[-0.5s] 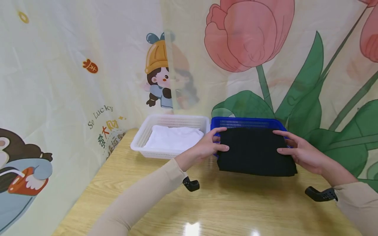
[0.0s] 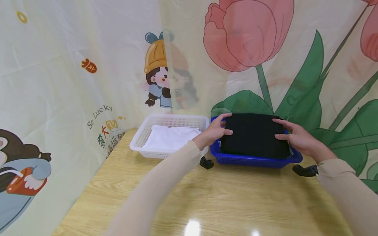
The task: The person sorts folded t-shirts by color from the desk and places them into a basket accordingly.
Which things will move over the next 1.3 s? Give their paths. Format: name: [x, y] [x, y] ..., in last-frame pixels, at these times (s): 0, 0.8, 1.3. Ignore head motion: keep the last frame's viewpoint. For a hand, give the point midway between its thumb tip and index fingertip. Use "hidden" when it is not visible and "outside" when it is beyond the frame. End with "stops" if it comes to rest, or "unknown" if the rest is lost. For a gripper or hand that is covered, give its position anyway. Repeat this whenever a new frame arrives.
left hand: [232, 123] [230, 131] [229, 134]
right hand: [274, 127] [268, 135] [266, 138]

